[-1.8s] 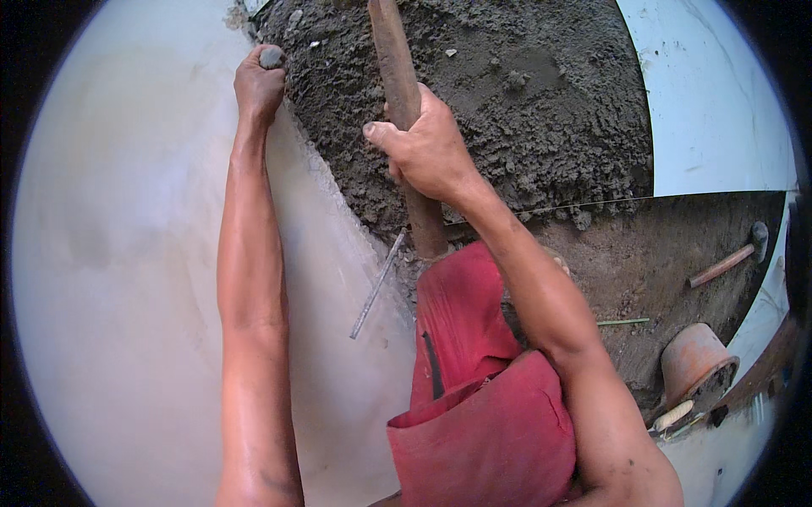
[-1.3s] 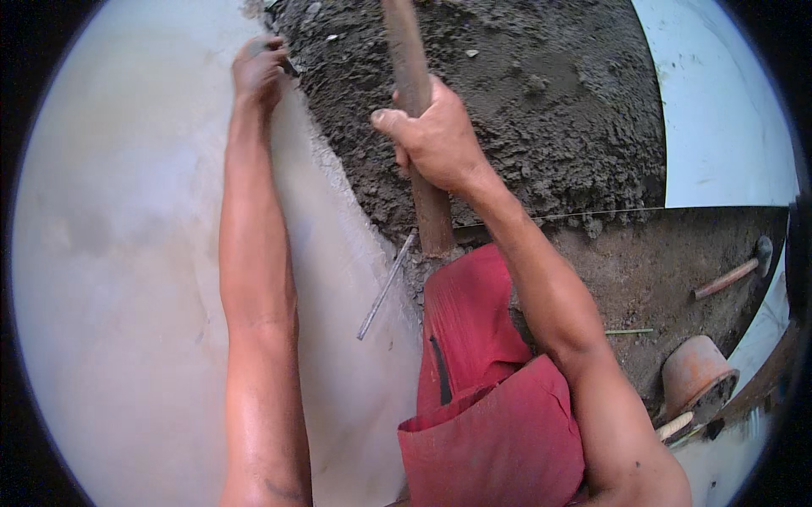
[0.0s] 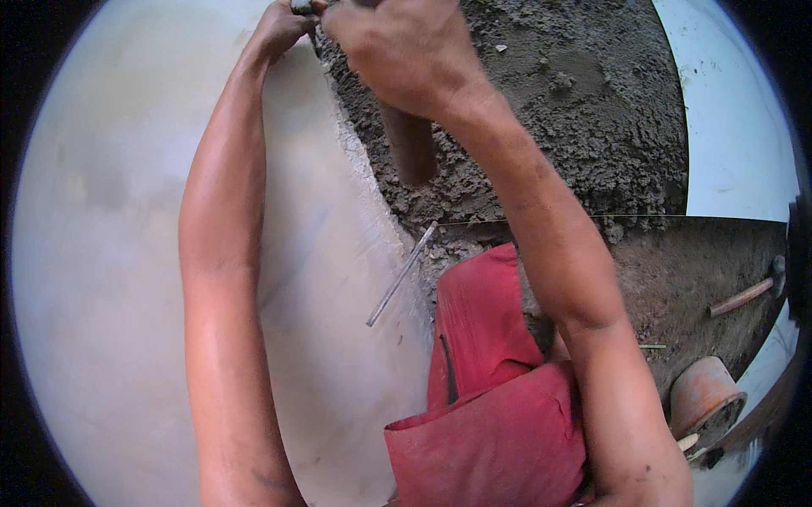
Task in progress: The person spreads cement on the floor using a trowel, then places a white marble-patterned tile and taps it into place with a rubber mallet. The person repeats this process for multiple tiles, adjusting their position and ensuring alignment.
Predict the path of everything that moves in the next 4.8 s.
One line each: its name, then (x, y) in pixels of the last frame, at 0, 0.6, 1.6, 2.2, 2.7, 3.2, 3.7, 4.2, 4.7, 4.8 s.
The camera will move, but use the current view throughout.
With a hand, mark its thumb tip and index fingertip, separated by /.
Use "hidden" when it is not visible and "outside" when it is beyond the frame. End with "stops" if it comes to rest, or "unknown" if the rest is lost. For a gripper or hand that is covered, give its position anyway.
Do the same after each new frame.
long wooden-handled steel hammer: (406, 127) (333, 34) (345, 44) (429, 45) (368, 57) (318, 19) (373, 56) (424, 54) (439, 83) (372, 50)
steel chisel with mushroomed head: (304, 10) (301, 19) (300, 18) (293, 14) (306, 16) (299, 21) (302, 27) (291, 13) (306, 8) (304, 7)
left hand: (319, 22)/(323, 11) (319, 23)/(329, 15) (319, 26)/(326, 22) (303, 14)/(308, 10) (318, 21)/(321, 16) (317, 22)/(317, 19) (317, 27)/(313, 23) (306, 12)/(299, 10) (308, 11)/(307, 7) (307, 9)/(309, 4)
right hand: (340, 32)/(342, 14) outside unknown

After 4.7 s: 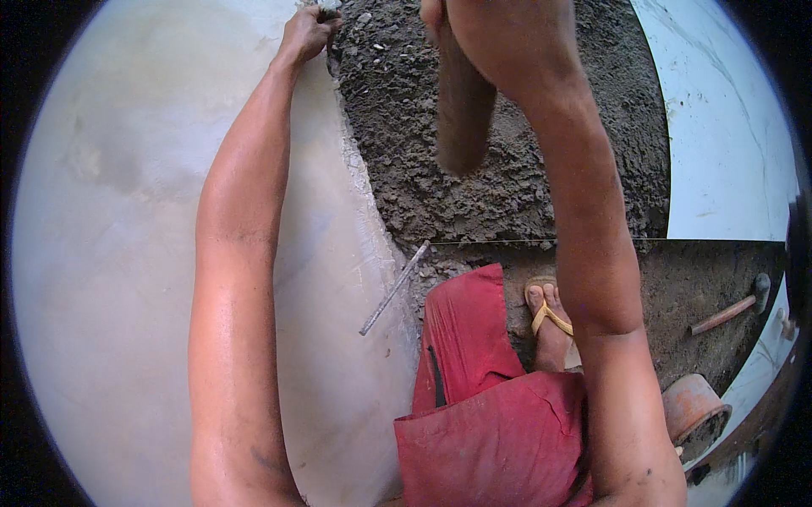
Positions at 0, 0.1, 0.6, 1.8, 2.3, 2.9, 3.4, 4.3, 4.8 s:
long wooden-handled steel hammer: (466, 108) (404, 69) (388, 5) (373, 69) (366, 68) (385, 75) (458, 118) (435, 87) (398, 76)
steel chisel with mushroomed head: (329, 18) (327, 17) (263, 28) (255, 66) (258, 66) (279, 69) (335, 47) stops
left hand: (330, 21)/(329, 18) (330, 19)/(332, 15) (268, 14)/(263, 23) (271, 52)/(269, 53) (271, 53)/(269, 52) (295, 58)/(291, 56) (347, 54)/(346, 52) stops
right hand: outside outside outside (362, 76)/(382, 68) (349, 71)/(375, 66) (375, 86)/(392, 78) (435, 141)/(452, 115) (388, 41)/(414, 20) outside

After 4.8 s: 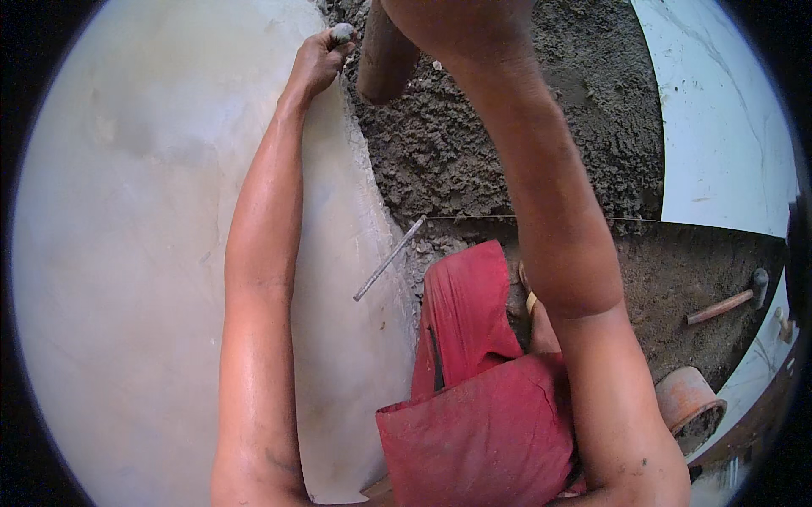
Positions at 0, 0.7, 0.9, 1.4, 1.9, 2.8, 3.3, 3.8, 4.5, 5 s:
long wooden-handled steel hammer: (387, 53) (462, 112) (459, 97) (420, 93) (408, 99) outside (426, 116) (409, 89) (454, 87) (406, 89)
steel chisel with mushroomed head: (340, 38) (335, 32) (356, 36) (337, 41) (344, 48) (353, 39) (334, 50) (362, 55) (342, 27) (341, 36)
left hand: (351, 44)/(354, 36) (347, 37)/(345, 35) (365, 42)/(363, 37) (347, 48)/(349, 41) (349, 50)/(350, 40) (353, 43)/(360, 30) (344, 57)/(341, 49) (357, 66)/(368, 51) (351, 31)/(353, 28) (348, 43)/(349, 41)
right hand: outside outside outside (378, 82)/(396, 67) (386, 105)/(402, 94) outside outside (392, 109)/(412, 92) (413, 37)/(428, 36) (378, 87)/(397, 79)

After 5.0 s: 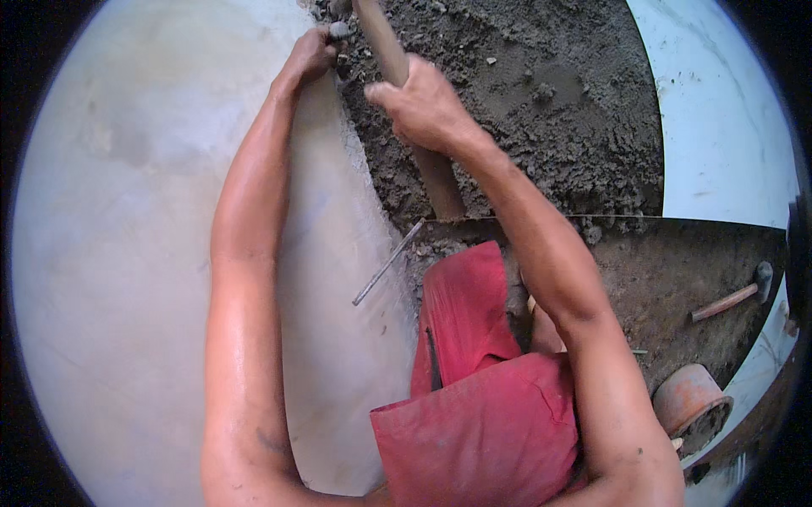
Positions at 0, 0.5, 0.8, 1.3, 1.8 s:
long wooden-handled steel hammer: (403, 89) (407, 96) (452, 121) (497, 170) (448, 135)
steel chisel with mushroomed head: (337, 37) (347, 51) (343, 49) (358, 67) (342, 72)
left hand: (345, 44)/(347, 41) (347, 49)/(352, 40) (354, 57)/(353, 55) (362, 80)/(367, 70) (351, 86)/(361, 76)
right hand: (376, 88)/(394, 79) (382, 97)/(403, 86) (429, 148)/(447, 125) (578, 83)/outside (375, 89)/(399, 39)

